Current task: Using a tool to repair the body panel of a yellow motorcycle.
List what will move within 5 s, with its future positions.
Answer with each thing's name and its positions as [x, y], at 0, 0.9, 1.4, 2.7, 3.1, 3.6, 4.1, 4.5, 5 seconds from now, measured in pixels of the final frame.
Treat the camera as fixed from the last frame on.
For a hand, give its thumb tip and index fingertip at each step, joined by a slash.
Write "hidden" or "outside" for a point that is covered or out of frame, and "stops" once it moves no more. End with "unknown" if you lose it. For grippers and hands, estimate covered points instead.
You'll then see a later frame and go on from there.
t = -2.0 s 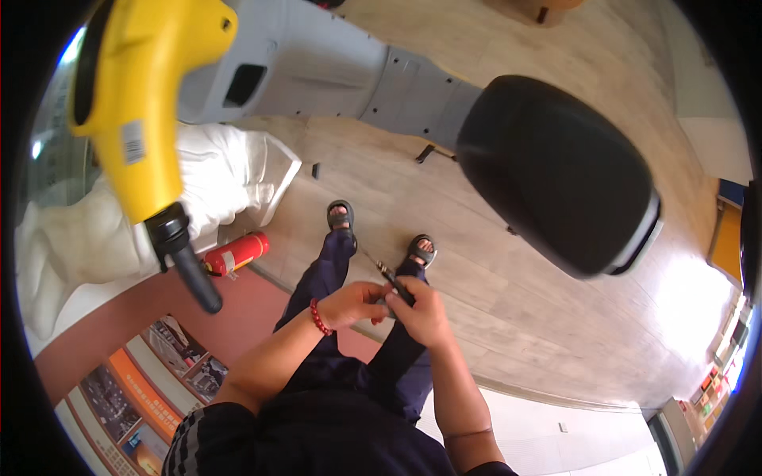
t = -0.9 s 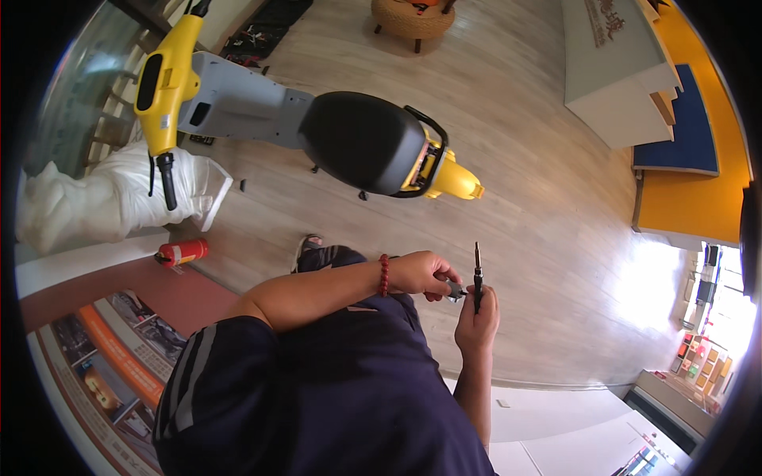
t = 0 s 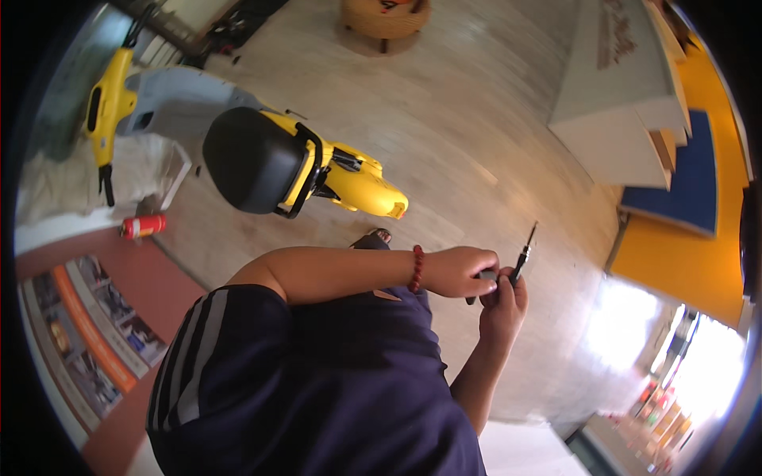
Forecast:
black-handled screwdriver: [524, 256] [527, 117] [503, 32] outside outside [255, 21] [256, 31] [253, 32] [246, 36]
gray plastic part: [483, 281] [549, 142] outside outside outside [227, 41] [235, 60] [239, 66] [240, 66]
left hand: [488, 289]/[493, 277] [518, 149]/[520, 138] outside [218, 6]/[217, 8] [209, 15]/[210, 18] [237, 55]/[236, 59] [243, 72]/[242, 75] [247, 78]/[243, 83] [246, 79]/[243, 84]
right hand: [502, 276]/[499, 273] [532, 139]/[528, 138] [509, 47]/[505, 45] outside outside [257, 18]/[262, 19] [257, 28]/[258, 28] [254, 29]/[256, 30] [248, 31]/[251, 32]

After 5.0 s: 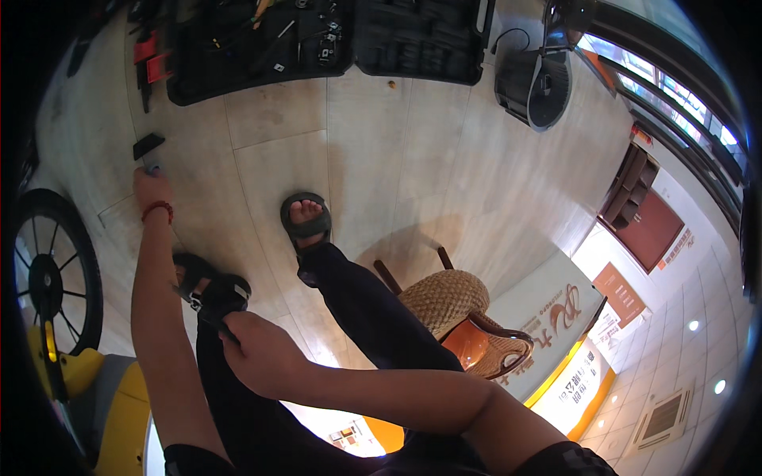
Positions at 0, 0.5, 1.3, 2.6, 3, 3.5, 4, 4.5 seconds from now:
black-handled screwdriver: [208, 313] [204, 324] [210, 323] [472, 303] [428, 335] [339, 431] outside outside
left hand: [154, 169]/[145, 171] [155, 166]/[146, 167] [172, 169]/[152, 166] [306, 467]/[301, 455] [299, 463]/[296, 452] [335, 443]/[336, 439] [378, 437]/[378, 430] [379, 432]/[378, 425]
right hand: [227, 337]/[232, 331] [224, 343]/[229, 337] [226, 351]/[231, 345] [469, 314]/[477, 319] [431, 345]/[441, 340] [355, 433]/[368, 423] outside outside

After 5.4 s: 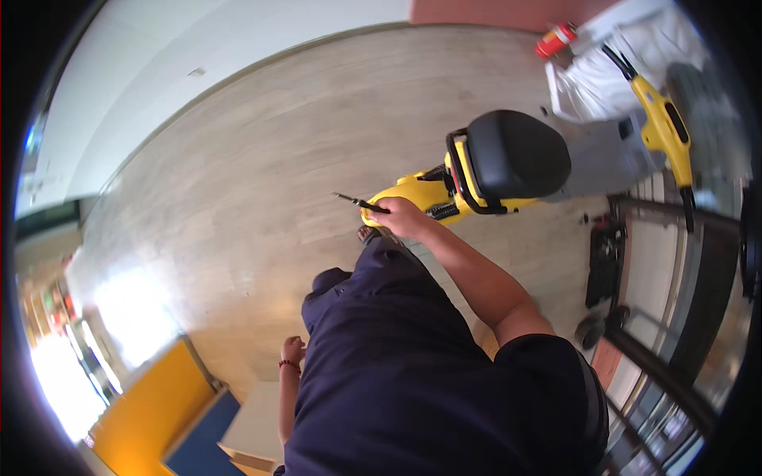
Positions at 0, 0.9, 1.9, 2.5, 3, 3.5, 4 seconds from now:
black-handled screwdriver: [363, 205] [419, 184] [492, 61] outside [526, 19] [514, 34] [514, 41]
left hand: [300, 338]/[301, 336] [230, 131]/[232, 136] outside/[448, 5] outside [525, 18]/[524, 23] [514, 32]/[513, 36] [514, 38]/[513, 42]
right hand: [371, 216]/[378, 221] [410, 171]/[398, 178] [487, 50]/[475, 50] [531, 7]/[525, 11] [530, 71]/[524, 74] [531, 120]/[539, 129] [522, 116]/[526, 123]

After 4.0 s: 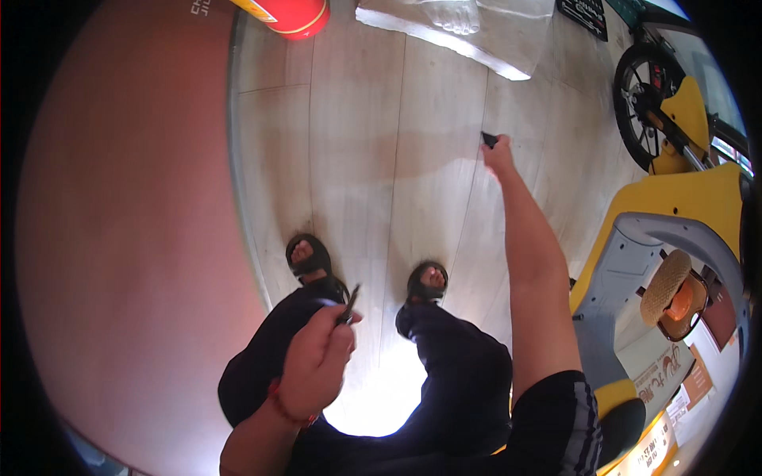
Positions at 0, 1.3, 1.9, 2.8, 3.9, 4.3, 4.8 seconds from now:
black-handled screwdriver: [348, 312] outside outside [568, 471] [637, 433] [656, 420] [690, 392]
black trapezoid plastic cover: [489, 139] outside outside outside [637, 447] [687, 411] [721, 371]
left hand: [345, 331]/[355, 321] outside outside [566, 473]/[562, 473] [636, 435]/[636, 431] [655, 423]/[657, 415] [690, 393]/[692, 384]
right hand: [479, 146]/[494, 141] outside outside outside [631, 434]/[633, 432] [682, 392]/[684, 389] [712, 353]/[714, 348]

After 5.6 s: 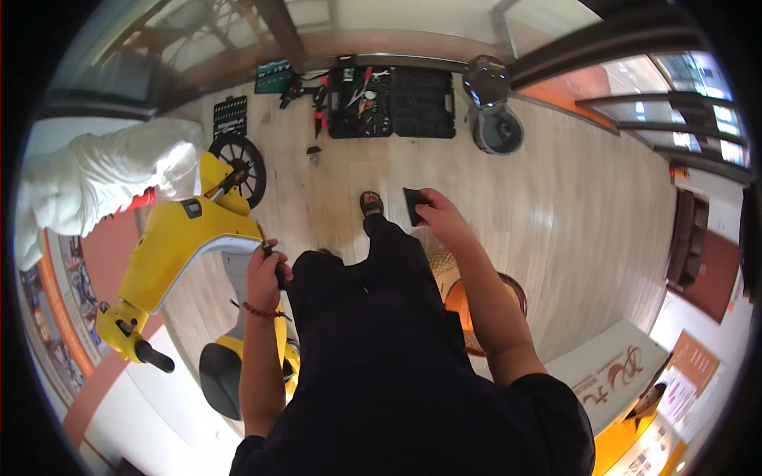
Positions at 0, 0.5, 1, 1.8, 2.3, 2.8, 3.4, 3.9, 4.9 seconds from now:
black-handled screwdriver: [268, 251] [328, 205] [332, 198] [338, 199] [335, 216] [362, 232] [335, 322] [305, 390] [229, 384]
black trapezoid plastic cover: [414, 206] [365, 174] [333, 151] [323, 152] stops
left hand: [275, 256]/[276, 243] [331, 208]/[333, 205] [333, 199]/[337, 197] [341, 200]/[344, 198] [340, 214]/[344, 215] [357, 223]/[367, 223] [310, 324]/[315, 315] [282, 429]/[283, 426] outside
right hand: [417, 209]/[411, 200] [375, 182]/[376, 181] [342, 156]/[344, 154] [371, 203]/[376, 206] [407, 254]/[412, 238] [404, 256]/[399, 248] [358, 331]/[361, 331] [317, 393]/[324, 394] [237, 384]/[244, 387]

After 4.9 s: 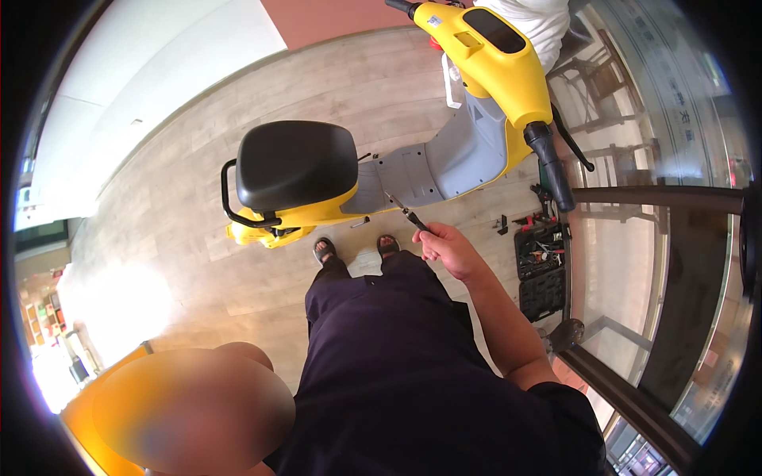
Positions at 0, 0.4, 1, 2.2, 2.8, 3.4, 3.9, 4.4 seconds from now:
black-handled screwdriver: [411, 215] [405, 216] [354, 254] [357, 264] [337, 269] [249, 267] [165, 271] [142, 200]
right hand: [422, 234]/[416, 242] [407, 235]/[399, 241] [352, 271]/[346, 278] [357, 280]/[352, 287] [337, 284]/[338, 292] [252, 279]/[256, 289] [168, 280]/[174, 287] [143, 208]/[145, 215]

